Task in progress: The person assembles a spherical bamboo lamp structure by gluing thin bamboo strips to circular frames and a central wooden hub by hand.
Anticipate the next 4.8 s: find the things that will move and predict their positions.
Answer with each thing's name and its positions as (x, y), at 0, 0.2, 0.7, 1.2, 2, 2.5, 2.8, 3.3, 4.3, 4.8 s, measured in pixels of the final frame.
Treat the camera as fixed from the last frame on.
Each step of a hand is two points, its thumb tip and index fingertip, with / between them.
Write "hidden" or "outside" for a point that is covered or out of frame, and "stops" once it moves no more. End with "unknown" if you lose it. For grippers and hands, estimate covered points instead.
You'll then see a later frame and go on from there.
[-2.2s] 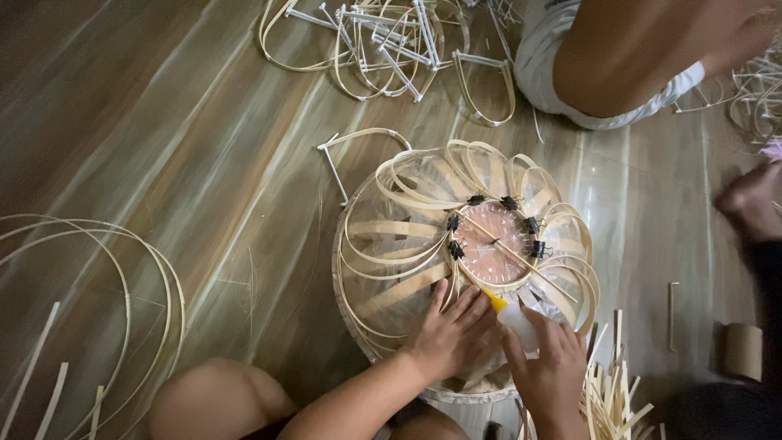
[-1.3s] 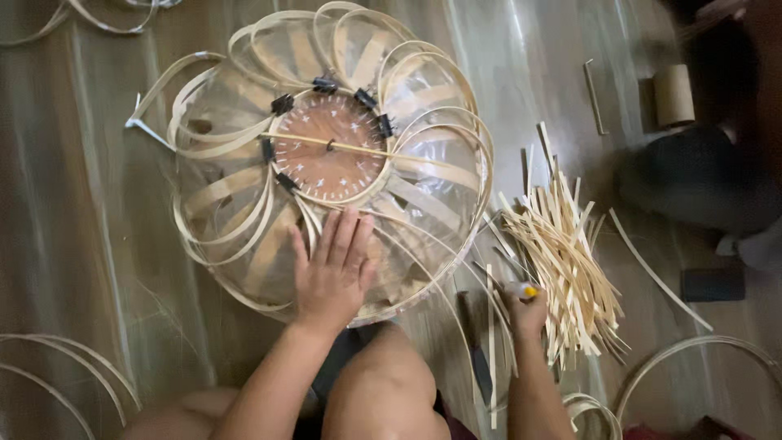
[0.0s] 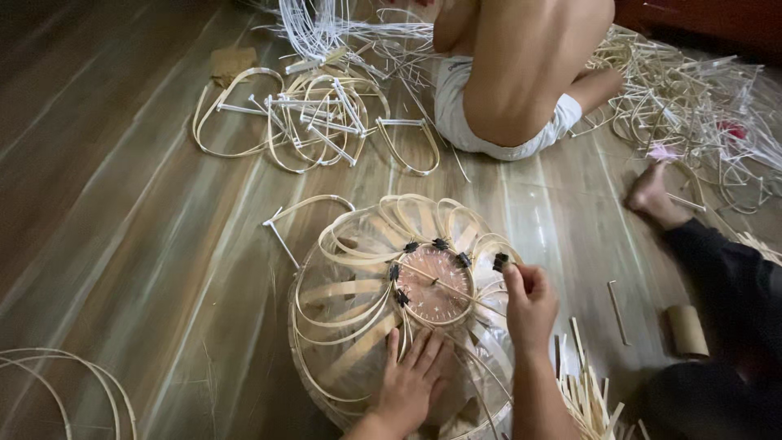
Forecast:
round bamboo lamp frame: (409, 312) (409, 312) (409, 312) (409, 312) (409, 312) (409, 312) (415, 308) (420, 295) (434, 290) (434, 290)
black binder clip: (501, 262) (452, 307) (424, 318) (427, 312) (432, 304) stops
left hand: (448, 379)/(449, 341) (450, 380)/(452, 345) (453, 386)/(451, 349) (454, 380)/(455, 349) (462, 378)/(460, 339) (453, 391)/(462, 357) (358, 410)/(351, 389) (360, 390)/(353, 384) (367, 388)/(358, 377) outside/(379, 432)
right hand: (502, 270)/(500, 272) (464, 310)/(470, 303) (439, 322)/(440, 319) (432, 318)/(443, 315) (491, 430)/(495, 393) outside outside outside/(382, 420) outside outside

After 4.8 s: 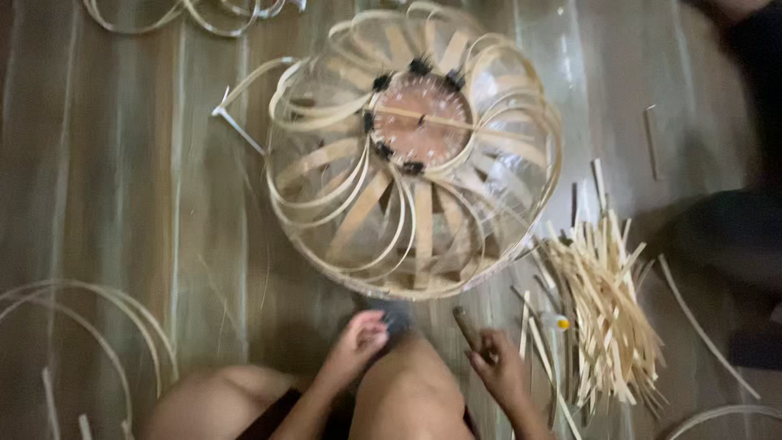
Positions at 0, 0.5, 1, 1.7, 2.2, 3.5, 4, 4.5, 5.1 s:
wooden-handled knife: (469, 332) (276, 354) (291, 325) (294, 277) (293, 274) (275, 299) (273, 298) (331, 306) (368, 324)
left hand: (392, 332)/(386, 306) (324, 340)/(311, 328) (328, 319)/(315, 310) (327, 276)/(315, 266) (326, 276)/(316, 267) (305, 290)/(289, 281) (307, 289)/(289, 280) (362, 303)/(348, 288) (388, 315)/(372, 303)
right hand: (464, 348)/(476, 328) (420, 312)/(420, 289) (425, 304)/(414, 294) (424, 306)/(410, 293) (424, 305)/(410, 292) (411, 306)/(396, 294) (403, 298)/(384, 287) (400, 300)/(392, 292) (403, 308)/(399, 298)

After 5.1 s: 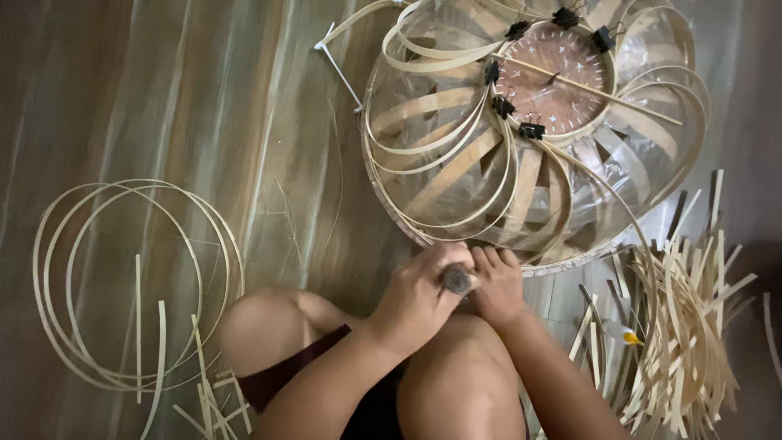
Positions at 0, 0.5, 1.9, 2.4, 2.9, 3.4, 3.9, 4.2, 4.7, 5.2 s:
round bamboo lamp frame: (533, 122) (543, 123) (543, 123) (550, 122) (549, 122) (539, 118) (533, 119) (533, 120) (537, 120) (541, 118)
wooden-handled knife: (457, 279) (380, 232) (400, 279) (407, 250) (407, 253) (522, 292) (662, 352) (542, 362) (515, 359) (515, 359)
left hand: (471, 277)/(458, 261) (416, 234)/(408, 223) (415, 282)/(398, 262) (426, 253)/(409, 235) (434, 255)/(418, 239) (532, 313)/(532, 264) (440, 280)/(449, 242) (433, 277)/(448, 243) (452, 280)/(477, 257) (449, 279)/(473, 253)
right hand: (467, 277)/(465, 266) (505, 278)/(511, 267) (548, 334)/(557, 309) (504, 288)/(495, 271) (490, 282)/(481, 262) (499, 292)/(514, 267) (613, 333)/(614, 325) (519, 346)/(532, 352) (503, 342)/(521, 336) (513, 336)/(524, 326)

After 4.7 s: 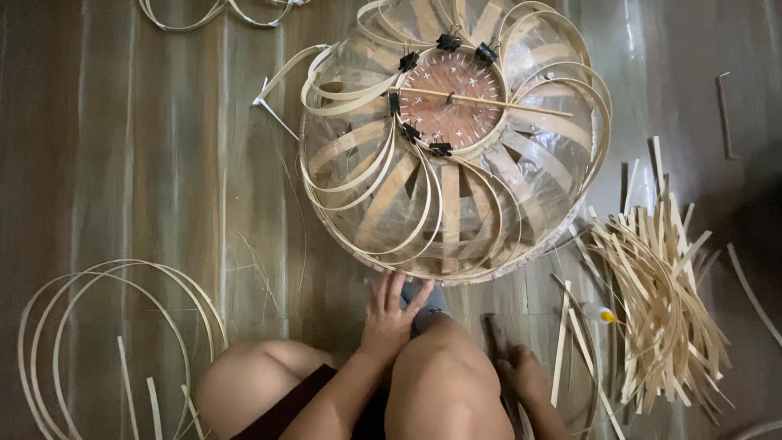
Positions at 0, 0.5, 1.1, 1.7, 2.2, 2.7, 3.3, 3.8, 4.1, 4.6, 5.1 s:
round bamboo lamp frame: (453, 134) (452, 134) (452, 135) (434, 160) stops
small bunch of thin bamboo strips: hidden hidden hidden hidden hidden (671, 333) (662, 359) (482, 306) (472, 275) (466, 269) (504, 257)
left hand: (420, 298)/(436, 272) (416, 298)/(429, 270) (406, 300)/(411, 261) (370, 285)/(349, 261) (335, 266)/(333, 246) (323, 283)/(322, 278) (371, 305)/(379, 283) (476, 275)/(492, 277) (469, 283)/(476, 260) (434, 246)/(442, 240) (359, 227)/(346, 202)
right hand: (489, 348)/(507, 337) (498, 340)/(508, 327) (557, 214)/(550, 206) (497, 313)/(476, 309) (620, 349)/(621, 348) (686, 319)/(695, 312) (634, 379)/(620, 384) (509, 344)/(508, 323) (496, 293)/(486, 298) (500, 294)/(490, 287) (521, 272)/(520, 261)

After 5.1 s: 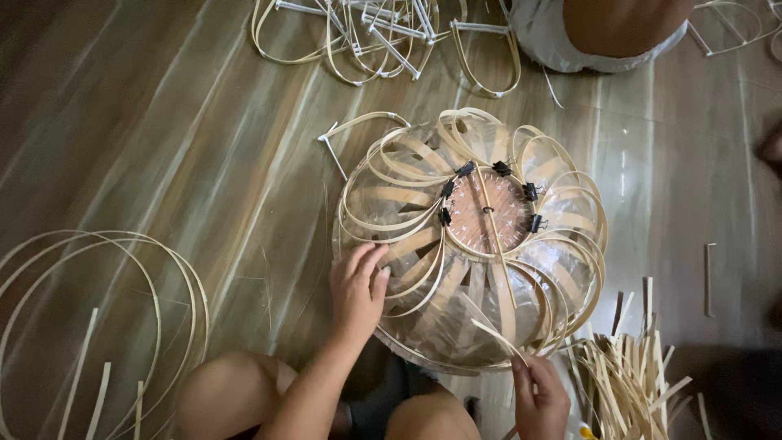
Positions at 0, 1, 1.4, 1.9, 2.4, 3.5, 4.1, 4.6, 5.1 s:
small bunch of thin bamboo strips: (503, 342) (520, 328) (514, 328) (534, 337) (537, 342) (531, 324) (531, 319) (534, 321) (537, 326)
left hand: (385, 272)/(382, 247) (480, 317)/(503, 284) (485, 322)/(500, 277) (490, 327)/(503, 278) (490, 325)/(501, 279) (493, 327)/(503, 281) stops
right hand: (517, 361)/(518, 351) (533, 345)/(532, 320) (526, 345)/(527, 321) (581, 366)/(586, 351) (580, 377)/(584, 365) (540, 329)/(537, 307) (544, 327)/(542, 307) (545, 325)/(545, 308) (553, 319)/(559, 310)

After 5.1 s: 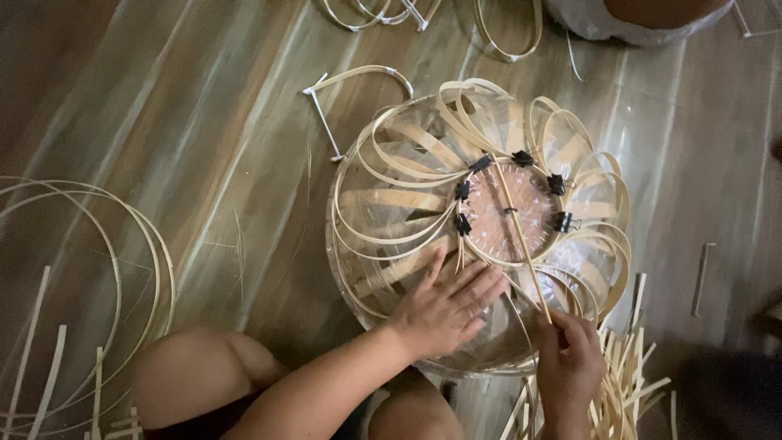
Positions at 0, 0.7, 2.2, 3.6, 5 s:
glue bottle with yellow nozzle: hidden (542, 420) (532, 299) (550, 304) (515, 415)
small bunch of thin bamboo strips: (528, 328) (531, 351) (572, 282) (576, 284) (539, 321)
left hand: (484, 325)/(503, 281) (457, 324)/(483, 281) (500, 319)/(516, 287) (502, 322)/(515, 278) (473, 313)/(497, 275)
right hand: (545, 321)/(552, 311) (545, 427)/(580, 428) (522, 308)/(545, 287) (536, 308)/(564, 290) (627, 397)/(627, 395)

